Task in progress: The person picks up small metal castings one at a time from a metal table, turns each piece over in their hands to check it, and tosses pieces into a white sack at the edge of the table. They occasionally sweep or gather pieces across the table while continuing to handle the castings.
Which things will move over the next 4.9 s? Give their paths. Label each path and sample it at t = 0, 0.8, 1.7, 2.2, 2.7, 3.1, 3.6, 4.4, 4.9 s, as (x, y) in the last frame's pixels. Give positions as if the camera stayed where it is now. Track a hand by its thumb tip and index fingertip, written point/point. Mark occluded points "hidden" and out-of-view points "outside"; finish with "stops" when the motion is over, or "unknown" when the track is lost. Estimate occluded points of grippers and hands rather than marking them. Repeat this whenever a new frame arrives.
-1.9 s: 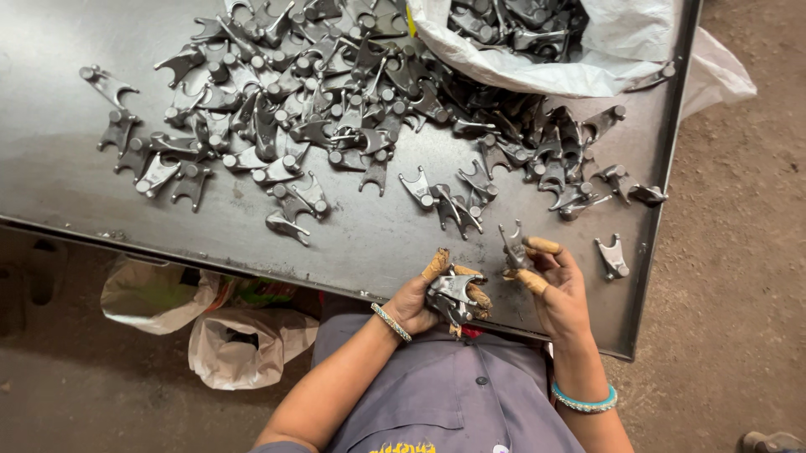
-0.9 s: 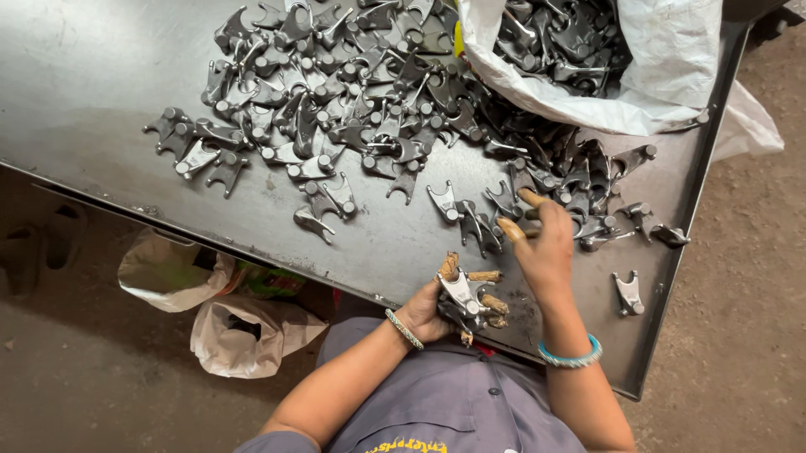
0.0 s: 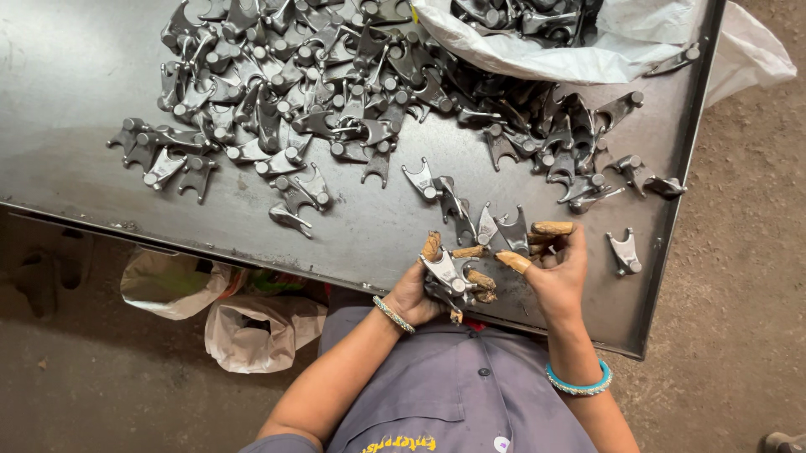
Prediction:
bunch of forked metal castings: (448, 282) (448, 279) (446, 280) (448, 277) (484, 164) hidden hidden hidden hidden
forked metal casting: (515, 234) (497, 259) hidden hidden hidden hidden hidden hidden hidden
forked metal casting: (487, 226) (487, 226) (518, 243) (482, 264) hidden hidden hidden hidden hidden
forked metal casting: (465, 225) (465, 225) (465, 225) (465, 225) (467, 214) (470, 205) (475, 217) (505, 245) (511, 261)
forked metal casting: (290, 219) (290, 219) (290, 219) (290, 219) (290, 219) (290, 219) (290, 219) (375, 228) (441, 257)
left hand: (438, 246)/(477, 252) (430, 244)/(475, 254) (422, 242)/(473, 252) (423, 236)/(476, 245) (437, 111)/(502, 116) outside (299, 233)/(273, 138) (382, 250)/(378, 186) (447, 275)/(445, 205)
right hand: (507, 256)/(542, 230) (508, 254)/(506, 241) (541, 245)/(532, 245) (496, 277)/(507, 265) (544, 210)/(550, 194) (468, 218)/(482, 189) (465, 226)/(473, 202) (498, 256)/(512, 231) (540, 267)/(540, 237)

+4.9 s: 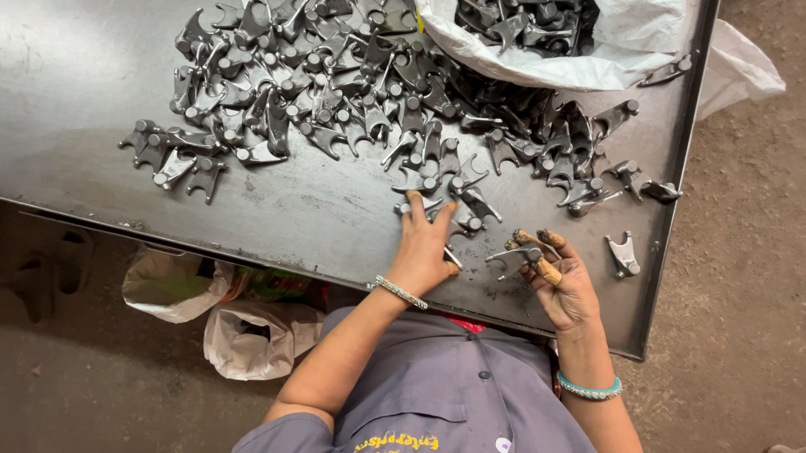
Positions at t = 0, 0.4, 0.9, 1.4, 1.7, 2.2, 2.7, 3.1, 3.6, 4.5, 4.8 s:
forked metal casting: (516, 258) (506, 258) (490, 247) (437, 271) (440, 273) (462, 278) (457, 278) hidden hidden hidden hidden
forked metal casting: (447, 255) (451, 252) (457, 246) (463, 240) (463, 240) (474, 245) (476, 245) hidden hidden hidden hidden
forked metal casting: (476, 201) (488, 195) (488, 195) (491, 202) (502, 239) (538, 236) (536, 236) (489, 241) (479, 240) stops
forked metal casting: hidden hidden hidden (500, 189) (500, 189) (500, 189) (500, 189) (500, 189) (504, 202) (526, 238) (519, 238)
left hand: (455, 270)/(454, 202) (486, 265)/(486, 244) (468, 234)/(472, 235) (441, 236)/(453, 237) (463, 263)/(436, 225) (483, 267)/(465, 225) (458, 241)/(474, 244) (431, 219)/(481, 238) (410, 218)/(443, 213) (437, 219)/(481, 224) (437, 219)/(484, 226)
right hand: (545, 263)/(545, 234) (530, 253)/(525, 230) (509, 254)/(502, 246) (483, 245)/(491, 214) (500, 252)/(516, 243) (550, 245)/(546, 227) (547, 247)/(541, 230) (508, 236)/(503, 224) (500, 211)/(505, 192) (545, 225)/(539, 211) (541, 225)/(541, 219)

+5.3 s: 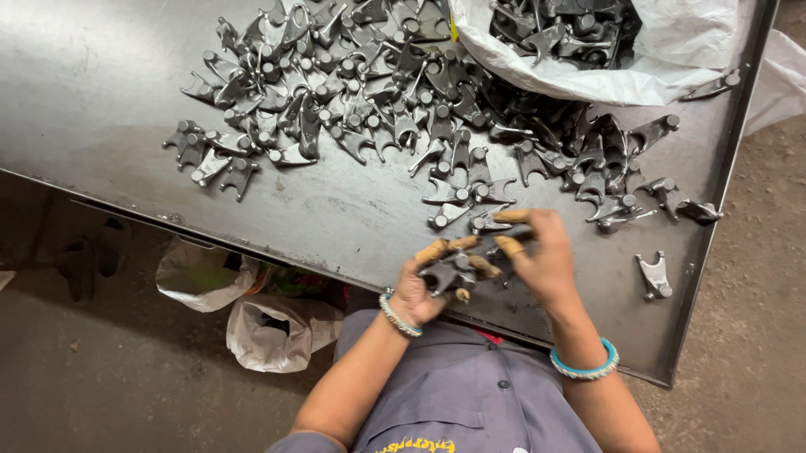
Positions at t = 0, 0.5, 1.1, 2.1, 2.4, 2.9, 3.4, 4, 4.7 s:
forked metal casting: (500, 266) (500, 266) (500, 266) (516, 261) (525, 272) (469, 267) (413, 265) (441, 231) hidden
forked metal casting: (443, 273) (410, 259) (448, 267) (430, 261) (439, 264) hidden hidden hidden hidden
forked metal casting: (489, 221) (509, 230) (533, 246) (440, 236) (449, 242) hidden hidden hidden hidden
forked metal casting: (448, 215) (448, 215) (448, 215) (448, 215) (448, 215) (448, 215) (468, 210) (512, 210) hidden
bunch of forked metal castings: hidden hidden hidden hidden hidden (381, 129) (381, 129) (381, 129) (393, 113)
left hand: (438, 240)/(476, 237) (411, 229)/(430, 219) (455, 236)/(483, 230) (417, 220)/(457, 216) (427, 225)/(468, 223) (448, 239)/(484, 237) (397, 225)/(433, 216) (427, 192)/(466, 185) (443, 166)/(431, 94)
right hand: (502, 243)/(504, 219) (511, 244)/(517, 218) (552, 256)/(552, 224) (517, 273)/(526, 247) (548, 270)/(544, 243) (492, 262)/(497, 244) (470, 230)/(494, 208) (536, 215)/(522, 212) (483, 201)/(473, 170)

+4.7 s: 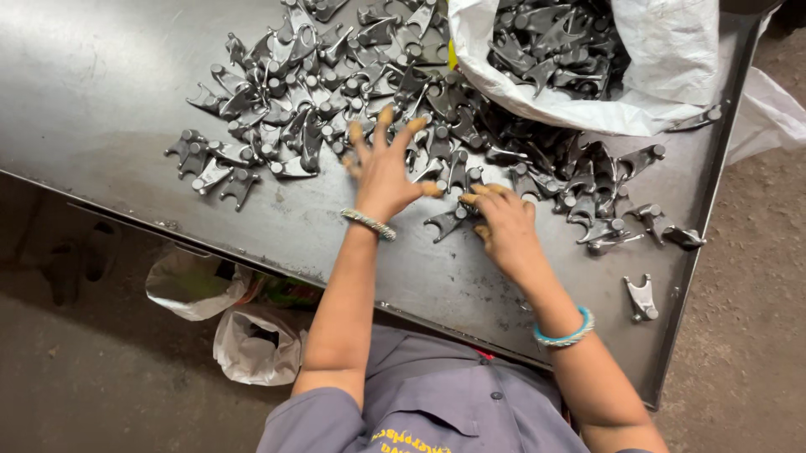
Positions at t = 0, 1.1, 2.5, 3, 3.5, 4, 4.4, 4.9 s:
bunch of forked metal castings: (393, 141) (478, 232) stops
forked metal casting: hidden (519, 286) (478, 286) (486, 277) (439, 275) (436, 260) (444, 266) (466, 290)
forked metal casting: hidden hidden hidden hidden (477, 279) (479, 285) (512, 278) (501, 279)
left hand: (440, 193)/(431, 125) (473, 275)/(486, 239) (459, 296)/(463, 282) (460, 269)/(470, 260) (424, 251)/(441, 252) (426, 247)/(433, 230) (438, 253)/(448, 241) (464, 268)/(479, 266)
right hand: (478, 228)/(468, 199) (548, 295)/(556, 266) (494, 302)/(500, 281) (500, 303)/(519, 287) (497, 294)/(501, 276) (477, 306)/(494, 289) (542, 286)/(526, 283) (528, 285)/(521, 283)

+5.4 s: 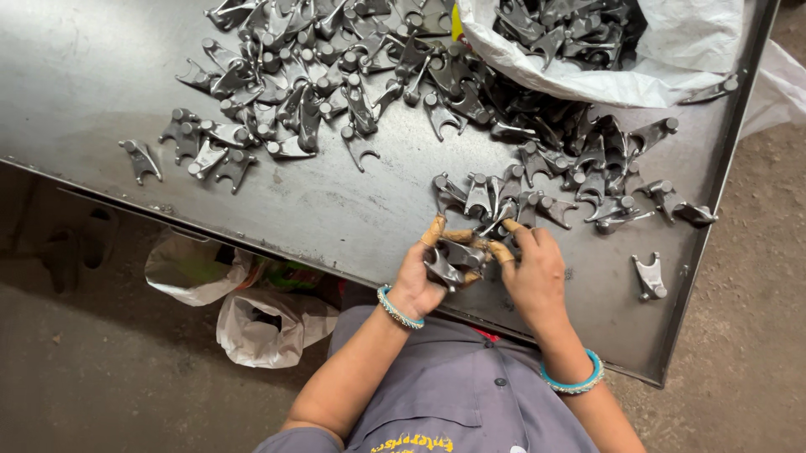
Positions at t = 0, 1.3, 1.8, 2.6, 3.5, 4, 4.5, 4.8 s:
forked metal casting: (500, 229) (540, 263) (481, 279) (434, 245) (474, 272) (497, 230) hidden hidden
forked metal casting: hidden (502, 238) (496, 248) (487, 264) (505, 248) (508, 233) hidden hidden
forked metal casting: hidden (532, 211) (532, 211) (532, 211) (532, 211) (545, 202) (526, 245) (540, 251)
left hand: (435, 220)/(468, 231) (446, 220)/(451, 195) (467, 230)/(501, 248) (421, 206)/(452, 217) (479, 245)/(495, 243) (495, 187)/(522, 195) outside (503, 187)/(502, 157)
right hand: (495, 245)/(509, 222) (555, 268)/(544, 261) (524, 262)/(521, 250) (490, 281)/(507, 259) (518, 263)/(521, 259) (535, 222)/(555, 183) (517, 253)/(532, 240) (557, 256)/(562, 233)

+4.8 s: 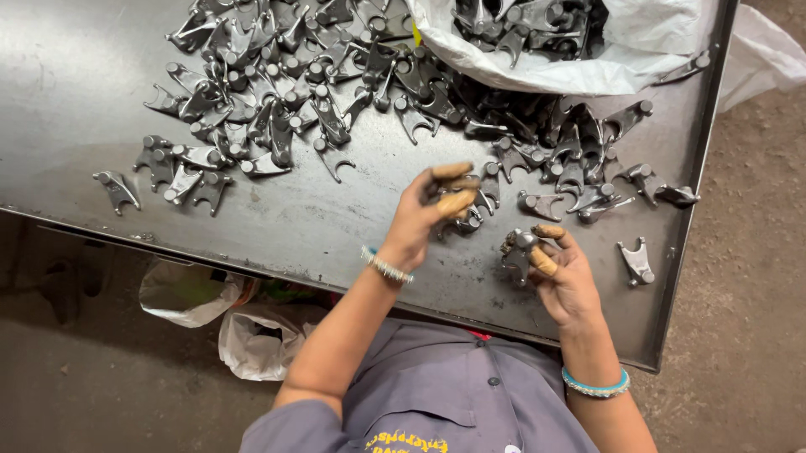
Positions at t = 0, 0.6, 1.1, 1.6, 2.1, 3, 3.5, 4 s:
forked metal casting: (520, 250) (496, 263) (456, 286) (449, 291) (402, 300) (168, 340) hidden hidden
forked metal casting: (489, 182) (489, 182) (488, 195) (482, 269) (403, 278) (163, 339) hidden hidden
left hand: (470, 195)/(469, 163) (473, 246)/(485, 241) (453, 241)/(468, 244) (463, 259)/(460, 247) (392, 262)/(405, 259) (119, 331)/(136, 321) (95, 218)/(54, 219) (175, 111)/(128, 103)
right hand: (536, 255)/(540, 231) (510, 265)/(509, 239) (493, 207)/(485, 181) (500, 263)/(509, 254) (449, 256)/(461, 235) (462, 226)/(465, 215) (419, 228)/(431, 216) (415, 218)/(423, 204)

